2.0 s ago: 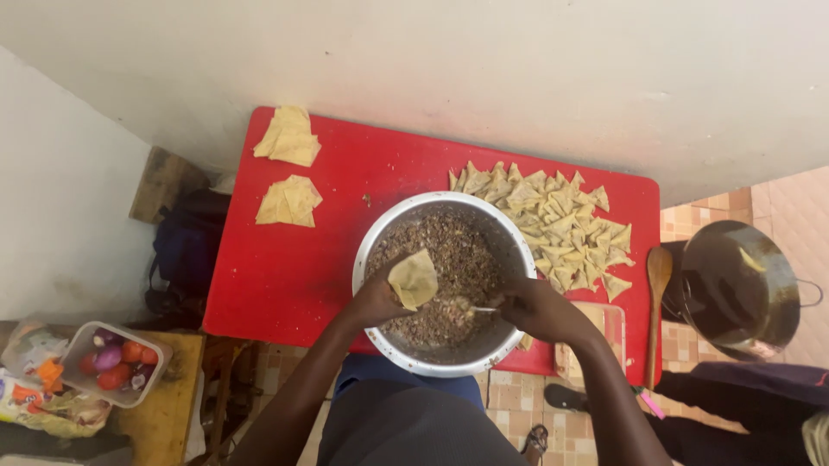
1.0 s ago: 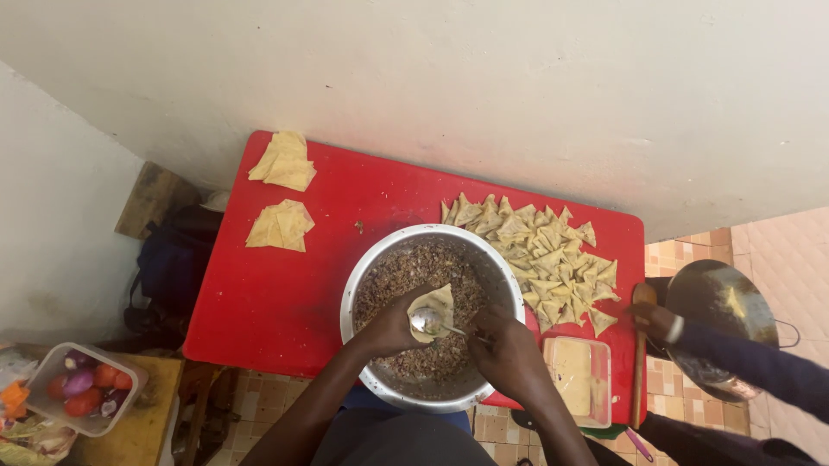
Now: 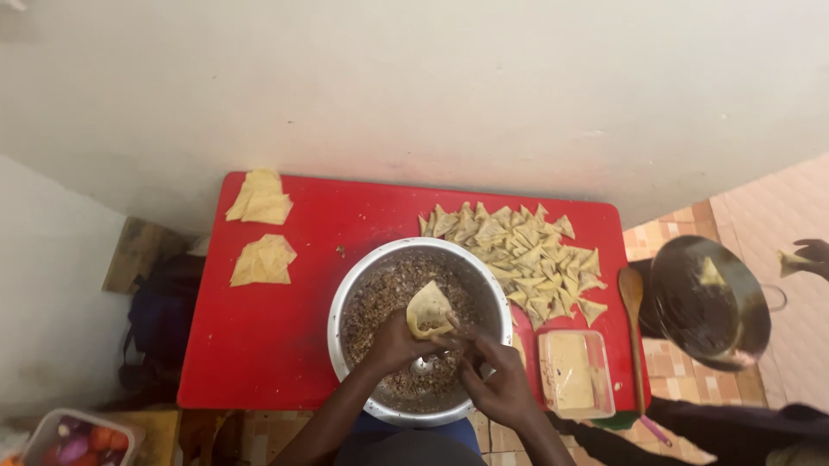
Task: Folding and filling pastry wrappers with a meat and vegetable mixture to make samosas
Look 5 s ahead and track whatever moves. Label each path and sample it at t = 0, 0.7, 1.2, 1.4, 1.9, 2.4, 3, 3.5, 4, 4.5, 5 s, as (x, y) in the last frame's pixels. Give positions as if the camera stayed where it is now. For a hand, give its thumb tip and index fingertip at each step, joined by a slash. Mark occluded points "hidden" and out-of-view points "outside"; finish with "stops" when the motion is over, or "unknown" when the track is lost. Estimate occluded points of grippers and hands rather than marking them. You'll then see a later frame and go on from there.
pale yellow samosa wrapper: (430, 312) (487, 344) (543, 353) (535, 355) (520, 334) (505, 350) (483, 331) (537, 359) hidden hidden hidden
left hand: (450, 343)/(445, 325) (492, 365)/(503, 344) (537, 317)/(562, 322) (534, 346)/(531, 342) (520, 340)/(513, 324) (501, 360)/(509, 332) (478, 321)/(476, 313) (552, 364)/(523, 340) (556, 296)/(559, 295) (517, 307)/(517, 296) (529, 390)/(535, 374)
right hand: (461, 361)/(449, 334) (499, 353)/(511, 325) (545, 360)/(546, 337) (556, 364)/(557, 350) (555, 408)/(563, 390) (587, 371)/(603, 369) (491, 360)/(501, 356) (544, 376)/(558, 365) (559, 377)/(557, 371) (526, 355)/(518, 335) (552, 319)/(556, 302)

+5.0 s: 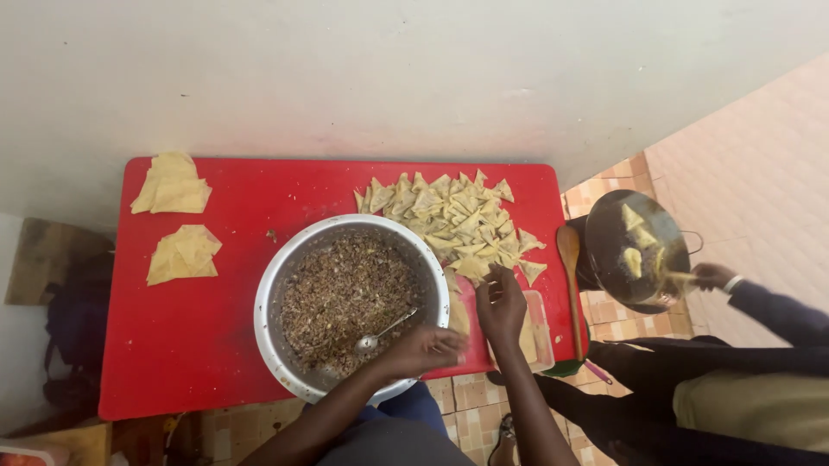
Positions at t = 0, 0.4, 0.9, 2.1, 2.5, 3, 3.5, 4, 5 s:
metal spoon: (378, 337) hidden hidden hidden (366, 359) (341, 305) hidden hidden hidden
pale yellow samosa wrapper: (457, 312) (435, 310) (399, 306) (319, 308) (312, 301) (349, 311) (372, 336) (359, 311) (369, 348)
left hand: (460, 361)/(469, 343) (424, 330)/(428, 296) (368, 328)/(361, 311) (309, 345)/(285, 302) (299, 331)/(279, 287) (339, 336)/(332, 288) (366, 372)/(347, 293) (358, 339)/(355, 306) (367, 345)/(388, 323)
right hand: (485, 287)/(489, 270) (455, 306)/(455, 286) (398, 305)/(408, 282) (369, 324)/(361, 323) (394, 350)/(391, 343) (378, 319)/(381, 316) (344, 312)/(343, 300) (366, 347)/(350, 319) (362, 353)/(357, 330)

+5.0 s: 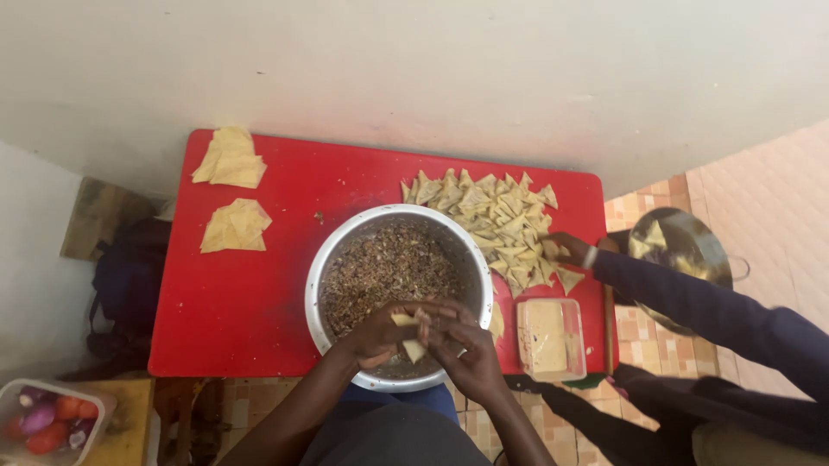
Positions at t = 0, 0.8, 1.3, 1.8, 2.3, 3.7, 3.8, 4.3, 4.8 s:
pale yellow samosa wrapper: (412, 337) (472, 305) (461, 311) (459, 304) (490, 312) hidden hidden hidden hidden
left hand: (427, 333)/(445, 314) (472, 312)/(468, 297) (461, 316)/(468, 296) (460, 313)/(462, 286) (504, 329)/(501, 323) (463, 306)/(468, 298) (461, 306)/(463, 298) (496, 428)/(493, 399) (488, 404)/(493, 377)
right hand: (421, 340)/(418, 317) (532, 381)/(541, 361) (551, 334)/(568, 332) (441, 335)/(454, 297) (490, 332)/(509, 314) (495, 334)/(485, 306) (501, 327)/(497, 308) (503, 324)/(494, 313) (501, 318)/(492, 306)

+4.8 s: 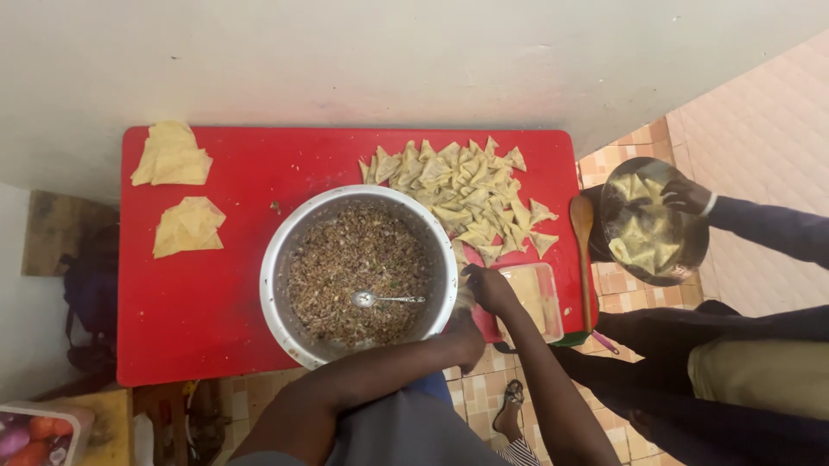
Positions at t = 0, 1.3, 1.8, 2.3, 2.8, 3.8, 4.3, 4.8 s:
metal spoon: (377, 299) (377, 299) hidden hidden hidden (358, 282) (377, 283) (394, 284)
pale yellow samosa wrapper: (464, 296) (448, 264) (410, 280) (363, 303) (283, 294) (314, 287) (289, 301) (296, 296)
left hand: (463, 371)/(468, 345) (449, 280)/(449, 243) (401, 286)/(394, 263) (363, 330)/(366, 285) (293, 323)/(278, 281) (327, 316)/(312, 262) (301, 323)/(289, 290) (307, 321)/(298, 282)
right hand: (472, 285)/(463, 274) (476, 264)/(481, 257) (407, 285)/(413, 268) (368, 276)/(369, 266) (379, 300)/(376, 293) (357, 307)/(357, 315) (379, 323)/(376, 320) (365, 312)/(356, 308)

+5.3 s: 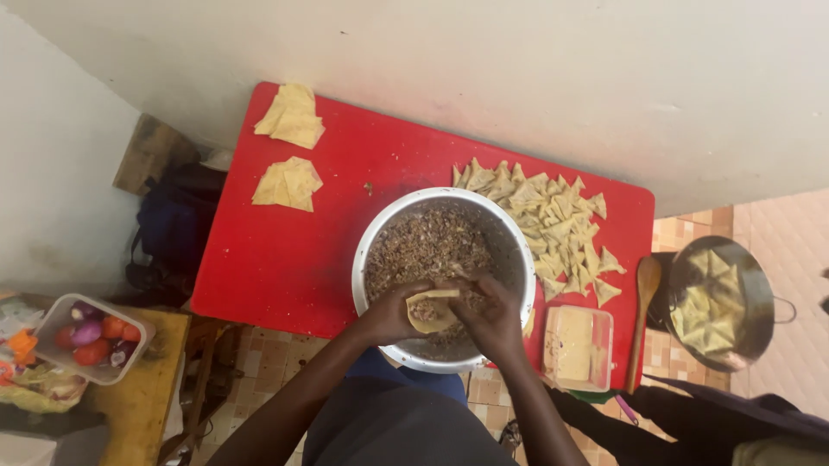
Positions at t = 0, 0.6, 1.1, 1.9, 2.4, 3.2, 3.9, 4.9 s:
metal spoon: (448, 311) (416, 326) stops
pale yellow samosa wrapper: (431, 311) (449, 291) (460, 303) (496, 304) (504, 292) (553, 320) (539, 302) (536, 314)
left hand: (432, 331)/(436, 296) (469, 320)/(466, 300) (466, 313)/(471, 296) (493, 304)/(496, 291) (513, 300)/(515, 284) (542, 328)/(554, 303) (533, 317)/(540, 285) (520, 313)/(542, 292)
right hand: (442, 298)/(462, 291) (470, 317)/(461, 278) (472, 313)/(475, 297) (561, 367)/(567, 353) (551, 375)/(556, 364) (578, 337)/(596, 318) (549, 335)/(572, 308) (549, 354)/(562, 320)

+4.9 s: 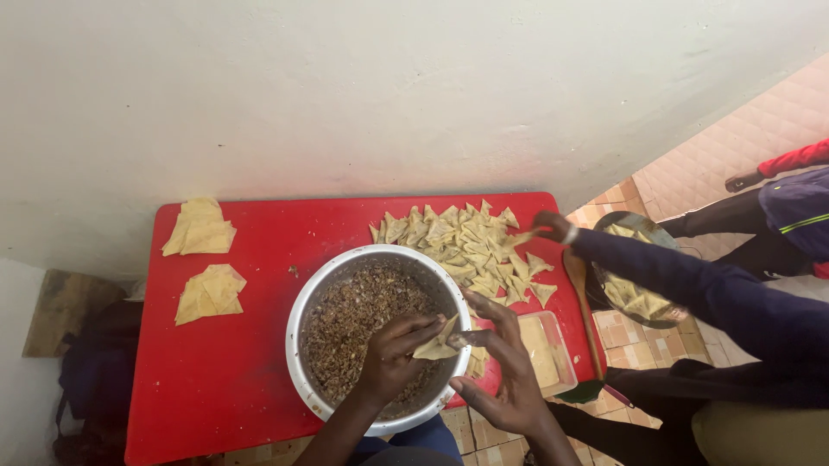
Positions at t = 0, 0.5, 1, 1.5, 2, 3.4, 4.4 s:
pale yellow samosa wrapper: (439, 343) (420, 321) (472, 332) hidden hidden hidden hidden
pale yellow samosa wrapper: (480, 340) (480, 340) (480, 340) (480, 340) (480, 340) (426, 315) (404, 335)
left hand: (436, 346)/(444, 320) (424, 320)/(425, 312) (484, 345)/(477, 317) (509, 302)/(508, 297) (499, 301)/(497, 281) (419, 328)/(417, 318) (423, 381)/(410, 289)
right hand: (451, 377)/(453, 342) (430, 351)/(433, 329) (475, 349)/(491, 332) (530, 351)/(526, 338) (483, 347)/(476, 329) (430, 324)/(434, 314) (405, 291)/(406, 279)

